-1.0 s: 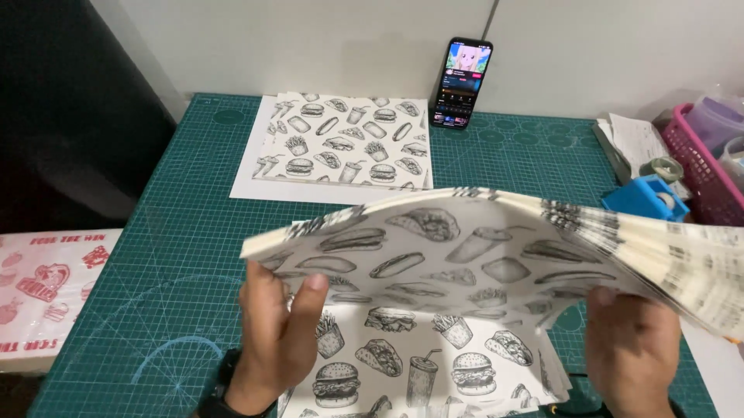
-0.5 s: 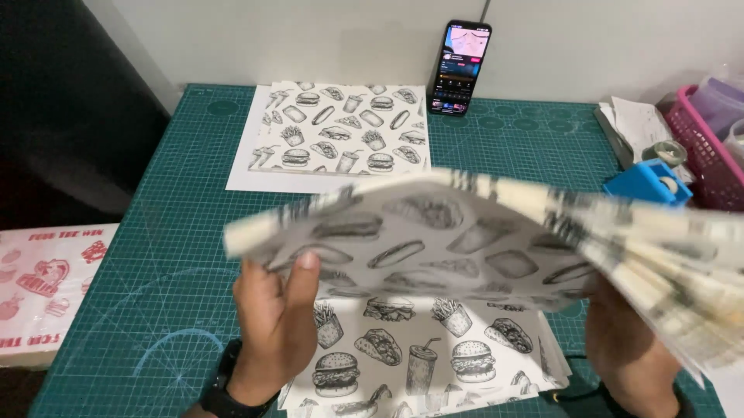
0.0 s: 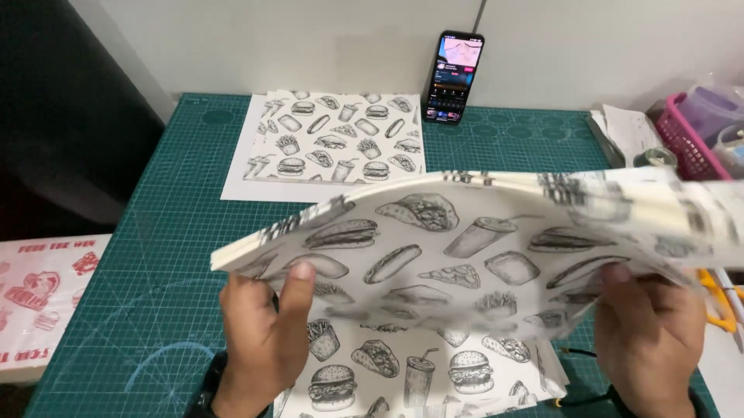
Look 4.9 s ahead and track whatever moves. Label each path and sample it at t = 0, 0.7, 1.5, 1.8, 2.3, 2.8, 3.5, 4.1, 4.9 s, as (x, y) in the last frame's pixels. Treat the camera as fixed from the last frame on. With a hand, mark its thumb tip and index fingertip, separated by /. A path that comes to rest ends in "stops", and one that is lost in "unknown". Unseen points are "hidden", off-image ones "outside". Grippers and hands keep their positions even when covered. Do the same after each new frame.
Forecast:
sheaf of fast-food-print wrapping paper: (448, 255) (452, 256) (451, 253) (449, 252) (441, 243) (373, 73) (330, 119) (334, 134) (328, 134)
left hand: (307, 269)/(321, 263) (310, 288)/(311, 275) (316, 297)/(309, 275) (310, 289)/(300, 273) (302, 274)/(300, 252) (219, 49)/(214, 51) (264, 111)/(247, 112) (271, 119)/(253, 117) (292, 181)/(288, 176)
right hand: (603, 273)/(615, 244) (607, 292)/(619, 357) (587, 296)/(592, 302) (595, 284)/(563, 310) (583, 287)/(583, 283) (540, 69)/(531, 69) (395, 115)/(392, 112) (394, 128)/(390, 123) (392, 127)/(388, 125)

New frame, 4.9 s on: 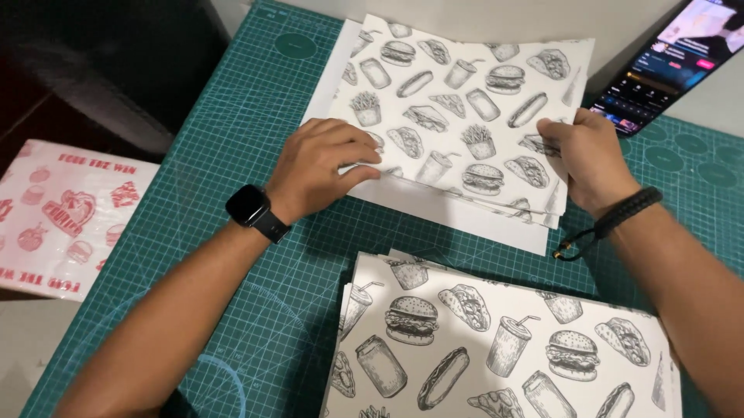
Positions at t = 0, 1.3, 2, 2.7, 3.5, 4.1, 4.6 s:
left hand: (380, 173)/(377, 164) (377, 169)/(376, 161) (380, 180)/(379, 147) (381, 176)/(378, 147) (380, 173)/(378, 147) (374, 170)/(374, 143) (378, 172)/(376, 139)
right hand: (540, 125)/(534, 119) (548, 124)/(554, 121) (539, 139)/(566, 114) (534, 85)/(539, 78) (512, 121)/(509, 114) (494, 210)/(496, 188) (572, 202)/(571, 178)

